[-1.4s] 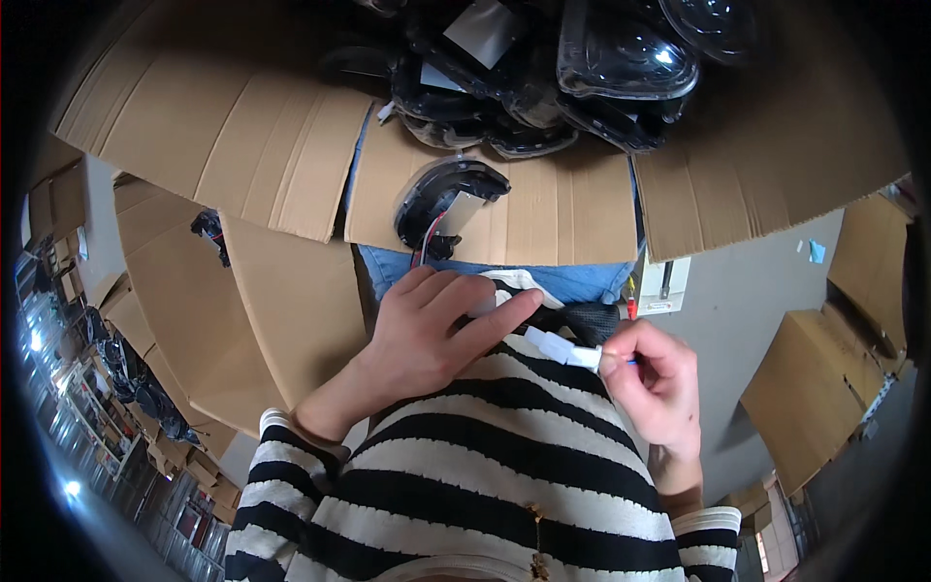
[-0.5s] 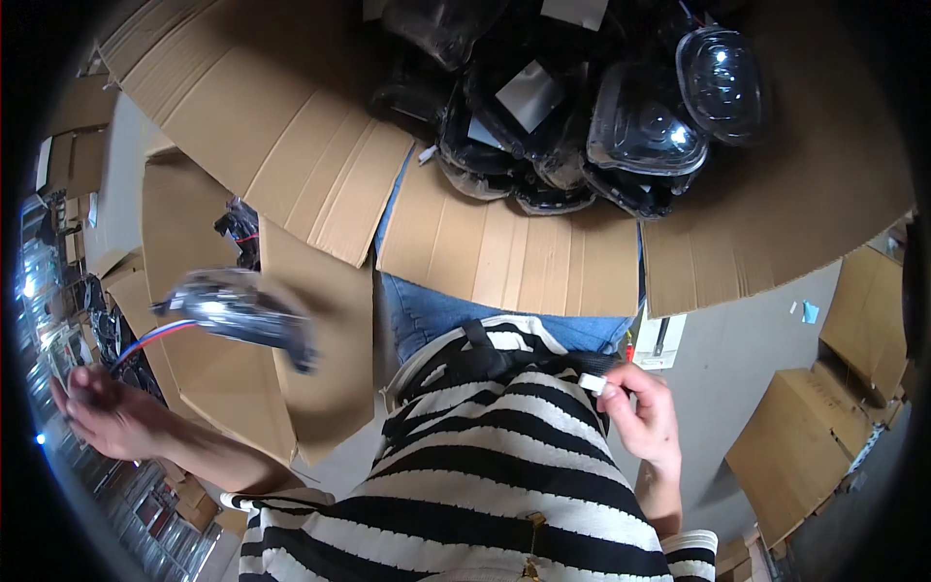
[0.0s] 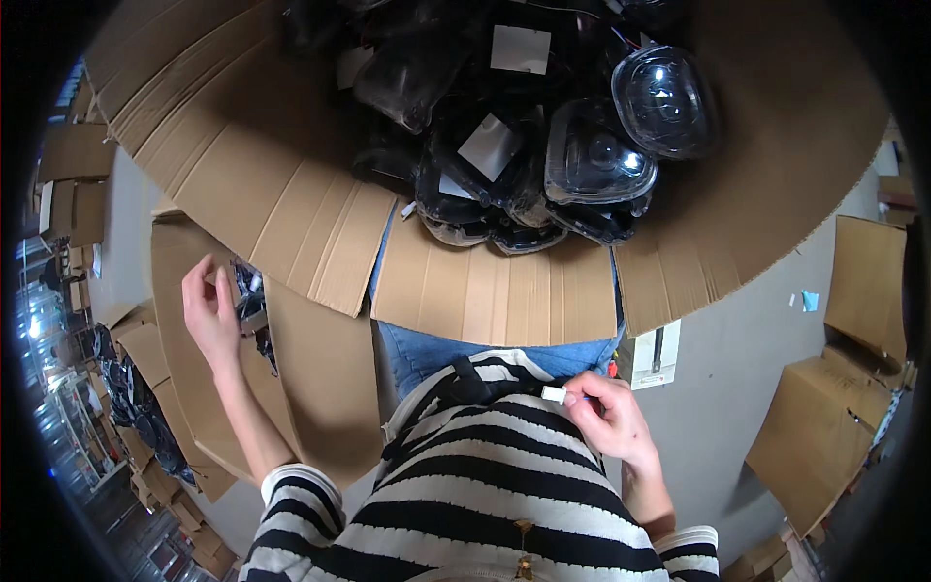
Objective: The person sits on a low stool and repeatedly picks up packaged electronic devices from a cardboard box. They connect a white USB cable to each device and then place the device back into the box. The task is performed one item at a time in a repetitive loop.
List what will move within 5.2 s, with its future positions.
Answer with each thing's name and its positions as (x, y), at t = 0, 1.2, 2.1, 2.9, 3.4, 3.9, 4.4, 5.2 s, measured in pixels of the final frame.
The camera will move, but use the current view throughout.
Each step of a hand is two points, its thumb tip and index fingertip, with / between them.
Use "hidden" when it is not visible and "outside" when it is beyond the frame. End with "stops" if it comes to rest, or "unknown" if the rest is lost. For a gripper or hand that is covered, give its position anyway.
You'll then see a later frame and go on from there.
white test cable connector: (553, 394) (538, 399) (549, 406) (542, 390) (609, 413) (592, 419) (586, 413) (584, 412)
black wired lamp with clear lens: (487, 148) (478, 277) (495, 311) (479, 321) (471, 312) (477, 310) (478, 311) (480, 319)
left hand: (230, 269)/(226, 255) (439, 267)/(458, 256) (489, 386)/(501, 391) (502, 392)/(509, 396) (477, 379)/(492, 371) (469, 367)/(472, 372) (471, 378)/(467, 387) (488, 377)/(480, 390)
right hand: (567, 399)/(566, 401) (559, 403)/(556, 403) (568, 408)/(564, 405) (561, 396)/(563, 395) (617, 421)/(611, 415) (606, 421)/(607, 409) stops

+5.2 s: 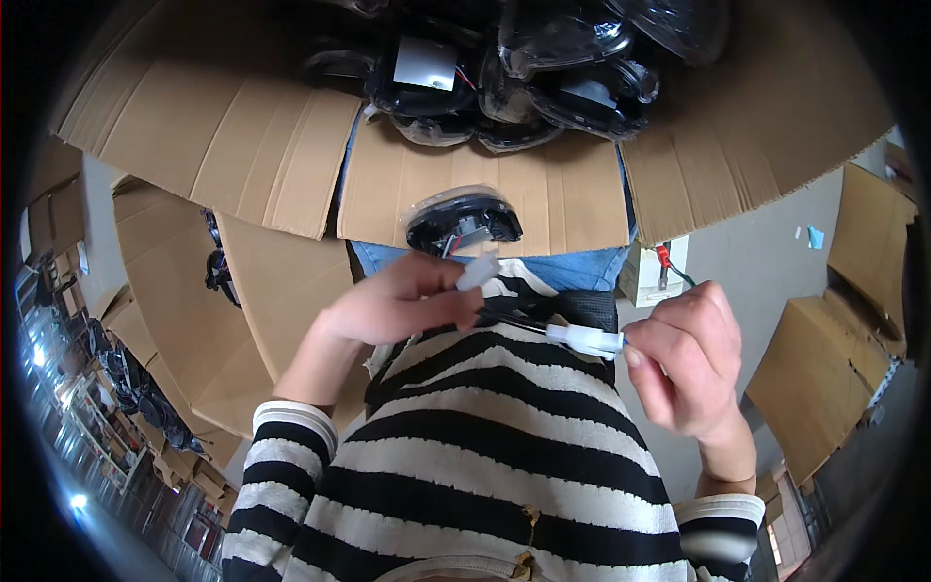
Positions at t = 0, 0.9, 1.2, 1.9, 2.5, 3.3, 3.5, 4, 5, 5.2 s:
white test cable connector: (605, 343) (600, 328) (589, 320) (570, 301) (530, 285) (508, 296) (506, 296) (533, 282) (594, 303) (600, 310)
black wired lamp with clear lens: (463, 223) (159, 257) hidden hidden hidden hidden hidden hidden hidden hidden
black wired lamp with clear lens: (423, 71) (423, 71) (423, 71) (426, 75) (498, 125) (420, 210) (428, 201) (429, 186) (441, 177) (446, 183)
left hand: (477, 296)/(468, 313) (124, 279)/(131, 270) (212, 178)/(203, 166) (459, 94)/(459, 85) (425, 146)/(440, 148) (454, 168)/(489, 148) (467, 183)/(499, 162) (478, 246)/(513, 198) (446, 256)/(467, 236) (436, 260)/(456, 258)
right hand: (623, 358)/(634, 336) (620, 330)/(624, 324) (608, 326)/(610, 320) (594, 309)/(597, 307) (552, 293)/(551, 281) (530, 308)/(526, 293) (537, 309)/(534, 299) (559, 294)/(560, 292) (604, 313)/(607, 308) (617, 314)/(621, 304)

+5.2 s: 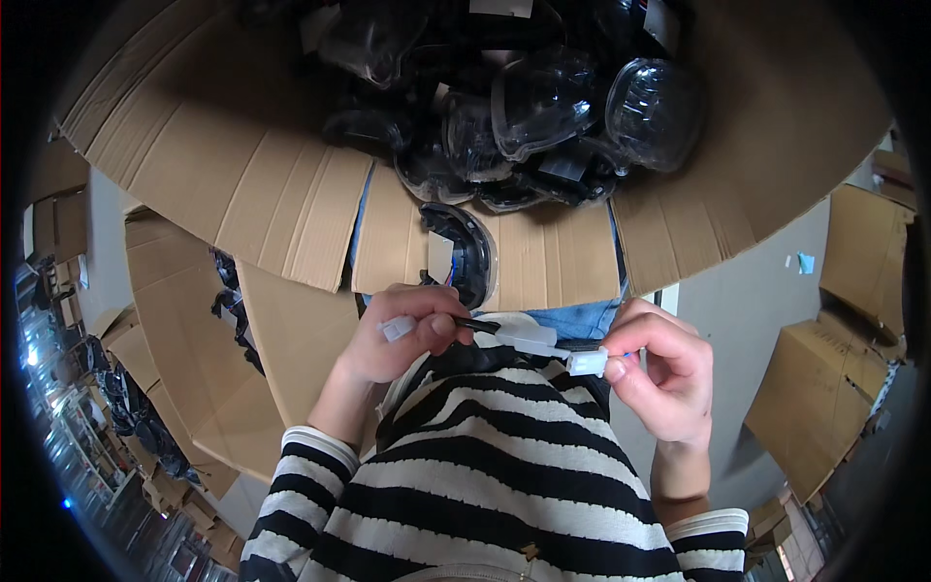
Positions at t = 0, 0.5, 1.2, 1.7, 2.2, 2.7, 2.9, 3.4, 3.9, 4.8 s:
white test cable connector: (586, 362) (570, 370) (636, 341) (571, 368) (592, 348) (592, 335) (573, 337) (557, 344) (541, 368) (526, 360)
black wired lamp with clear lens: (457, 253) (483, 275) (366, 312) hidden hidden hidden hidden hidden hidden hidden
black wired lamp with clear lens: (500, 12) (500, 12) (500, 12) (500, 12) outside (448, 10) outside outside (466, 229) (477, 251)
left hand: (448, 321)/(465, 318) (447, 325)/(466, 331) (160, 405)/(179, 405) (179, 261)/(181, 256) (545, 26)/(553, 16) (482, 42)/(477, 39) (444, 55)/(439, 49) (297, 19)/outside (448, 231)/(467, 234) (465, 377)/(506, 344)
right hand: (600, 365)/(604, 357) (599, 384)/(603, 365) (646, 347)/(649, 338) (593, 371)/(599, 366) (608, 355)/(610, 354) (607, 347)/(609, 343) (594, 344)/(596, 338) (582, 351)/(584, 343) (566, 372)/(568, 367) (558, 363)/(558, 353)

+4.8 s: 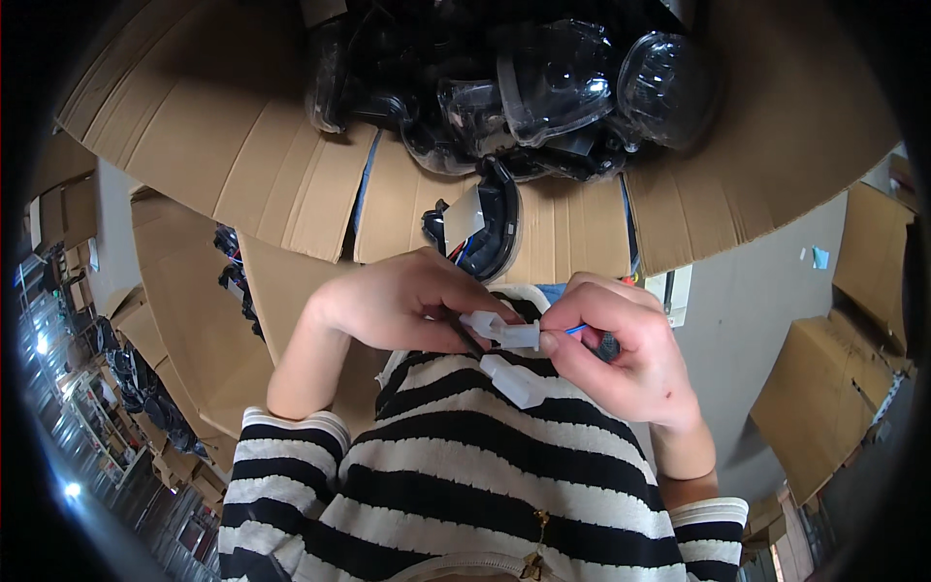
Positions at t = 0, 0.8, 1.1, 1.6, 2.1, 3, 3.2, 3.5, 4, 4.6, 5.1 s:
white test cable connector: (521, 336) (589, 301) (573, 330) (562, 335) (576, 292) (583, 332) (585, 330) (605, 312) (607, 312) (548, 350) (592, 368)
black wired lamp with clear lens: (477, 221) (456, 204) (442, 218) (466, 216) (452, 214) hidden hidden hidden hidden hidden hidden
black wired lamp with clear lens: hidden hidden hidden hidden hidden hidden hidden hidden (509, 200) (472, 247) (457, 238)
left hand: (460, 352)/(503, 319) (468, 265)/(513, 251) (467, 303)/(496, 289) (449, 319)/(502, 297) (428, 301)/(467, 266) (348, 66)/(375, 60) outside outside (546, 15)/(576, 32) (475, 263)/(507, 244) (490, 326)/(519, 285)
right hand: (555, 342)/(555, 331) (606, 306)/(605, 303) (591, 335)/(589, 325) (603, 330)/(601, 325) (619, 305)/(617, 299) (603, 337)/(597, 327) (608, 336)/(602, 327) (621, 313)/(616, 311) (615, 315)/(605, 310) (565, 356)/(566, 348) (612, 361)/(612, 350)

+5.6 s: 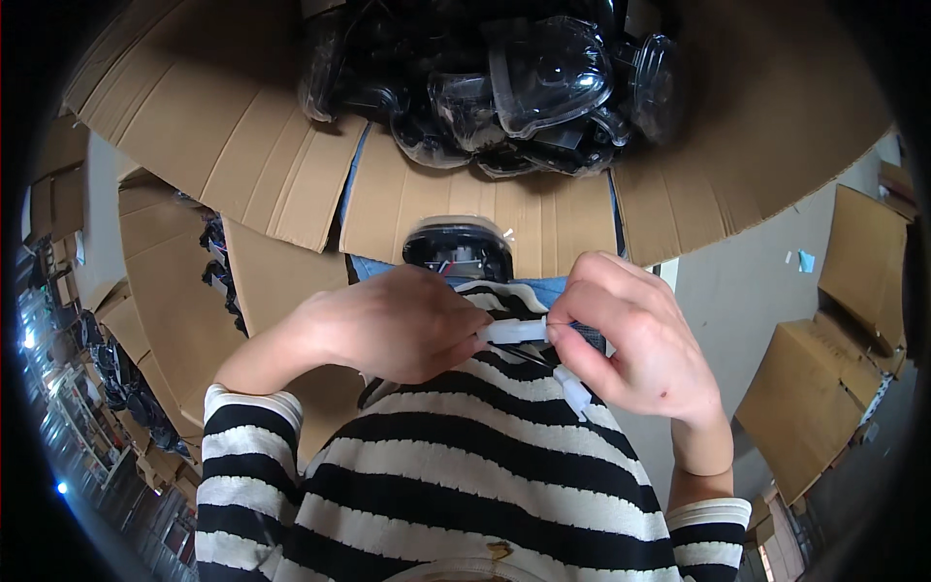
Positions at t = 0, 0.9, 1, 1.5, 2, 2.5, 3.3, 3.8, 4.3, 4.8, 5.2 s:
white test cable connector: (528, 330) (593, 341) (592, 340) (612, 345) (588, 340) (583, 332) (581, 327) (562, 344) (561, 344) (658, 336) (609, 343)
black wired lamp with clear lens: (457, 250) (450, 232) (448, 228) (434, 255) (171, 233) hidden hidden hidden hidden hidden hidden
black wired lamp with clear lens: (550, 76) (550, 76) (550, 76) (550, 76) (550, 76) (565, 59) (486, 81) (497, 90) (529, 255) (545, 202) (539, 256)
left hand: (472, 345)/(463, 333) (451, 320)/(466, 304) (448, 319)/(464, 305) (397, 353)/(410, 336) (117, 274)/(120, 263) (569, 152)/(589, 86) (507, 48)/(518, 15) (575, 80)/(561, 73) (548, 216)/(575, 216) (529, 296)/(537, 314) (504, 321)/(515, 348)
right hand: (566, 327)/(570, 325) (620, 344)/(622, 336) (618, 342)/(622, 336) (633, 343)/(635, 335) (611, 341)/(612, 337) (608, 338)/(610, 334) (604, 335)/(606, 332) (588, 348)/(587, 345) (590, 348)/(592, 343) (666, 339)/(670, 329) (631, 342)/(631, 337)

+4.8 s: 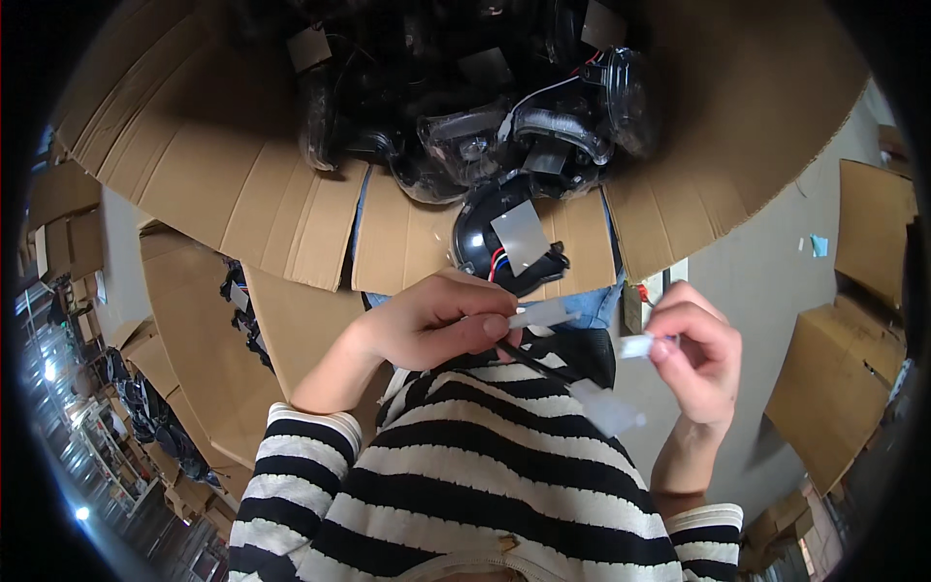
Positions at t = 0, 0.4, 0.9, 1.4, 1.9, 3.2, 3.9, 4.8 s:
white test cable connector: (634, 346) (582, 357) (579, 322) (628, 351) (609, 314) (572, 331) (595, 325) (594, 330)
black wired lamp with clear lens: (506, 236) (505, 285) (514, 277) (465, 233) (489, 242) hidden hidden hidden
black wired lamp with clear lens: (628, 102) (628, 102) (628, 102) (628, 102) (628, 102) (628, 102) (665, 134) (659, 144)
left hand: (503, 321)/(516, 336) (484, 345)/(501, 368) (509, 318)/(522, 347) (482, 309)/(500, 299) (487, 310)/(504, 299) (194, 273)/(194, 264) (662, 188)/(660, 166) (646, 148)/(632, 137)
right hand: (643, 348)/(645, 338) (604, 354)/(602, 350) (605, 327)/(605, 325) (639, 350)/(643, 345) (635, 317)/(636, 321) (592, 339)/(590, 333) (616, 329)/(611, 326) (611, 335)/(611, 333)

